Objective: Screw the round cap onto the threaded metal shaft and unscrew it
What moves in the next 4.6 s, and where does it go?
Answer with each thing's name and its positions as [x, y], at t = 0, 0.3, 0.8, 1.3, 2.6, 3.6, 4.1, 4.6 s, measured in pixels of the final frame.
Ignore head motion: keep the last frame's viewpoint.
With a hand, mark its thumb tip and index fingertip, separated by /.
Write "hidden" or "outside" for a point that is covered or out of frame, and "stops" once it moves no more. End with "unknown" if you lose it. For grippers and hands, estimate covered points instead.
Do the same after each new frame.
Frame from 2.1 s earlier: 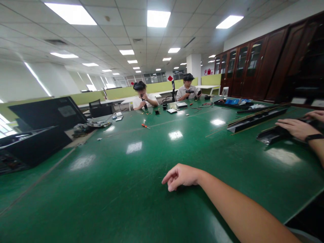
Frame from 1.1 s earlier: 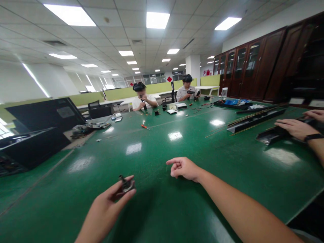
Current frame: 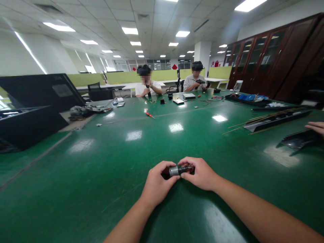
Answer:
right hand: [183, 176]/[178, 167] [183, 174]/[179, 171] [182, 173]/[179, 172] [182, 174]/[180, 172] [183, 175]/[181, 173] stops

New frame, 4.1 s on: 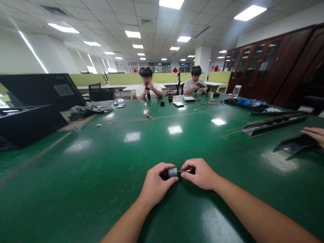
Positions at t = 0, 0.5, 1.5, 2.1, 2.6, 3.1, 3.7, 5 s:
right hand: [183, 175]/[181, 174] [183, 174]/[182, 174] [184, 173]/[183, 173] [184, 173]/[183, 173] [184, 173]/[183, 173] [184, 173]/[183, 173] [186, 173]/[184, 173] [185, 168]/[186, 171]

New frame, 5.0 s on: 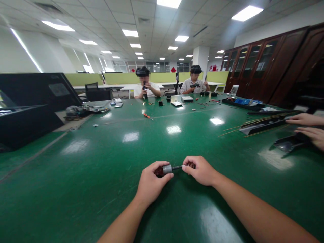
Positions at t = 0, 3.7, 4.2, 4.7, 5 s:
silver cylinder with threaded shaft: hidden hidden hidden [124, 198] [172, 173]
right hand: [183, 168]/[184, 170] [185, 163]/[184, 165] [184, 165]/[183, 166] [184, 168]/[181, 165] [182, 180]/[176, 161]

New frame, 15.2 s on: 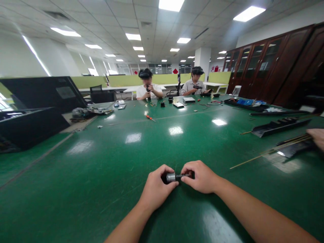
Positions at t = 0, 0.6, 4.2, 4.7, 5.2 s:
right hand: [183, 179]/[182, 178] [185, 172]/[185, 173] [180, 203]/[173, 194] [181, 204]/[173, 194] [182, 189]/[175, 179]

